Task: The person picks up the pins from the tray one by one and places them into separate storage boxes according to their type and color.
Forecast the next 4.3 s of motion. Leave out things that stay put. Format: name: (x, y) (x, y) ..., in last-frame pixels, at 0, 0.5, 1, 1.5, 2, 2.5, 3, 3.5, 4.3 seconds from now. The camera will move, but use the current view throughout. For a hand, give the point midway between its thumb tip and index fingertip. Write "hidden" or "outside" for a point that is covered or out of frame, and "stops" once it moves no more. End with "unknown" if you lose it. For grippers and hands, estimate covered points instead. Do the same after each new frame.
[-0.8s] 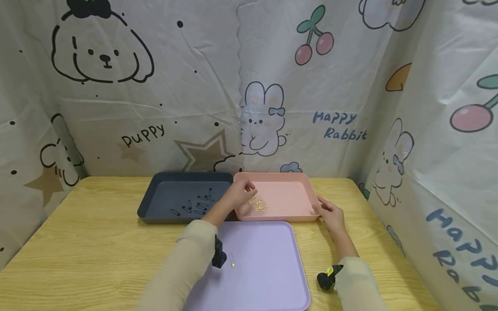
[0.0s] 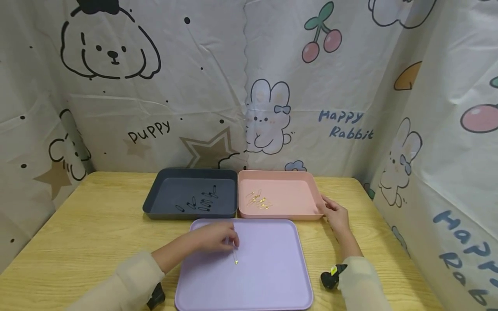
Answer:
gold safety pin: (236, 257) (238, 257) (247, 230) (256, 199) (258, 194) (262, 190) (267, 187) (269, 188) (270, 195)
left hand: (235, 246) (232, 251) (240, 230) (248, 206) (249, 198) (253, 193) (258, 192) (263, 193) (266, 189)

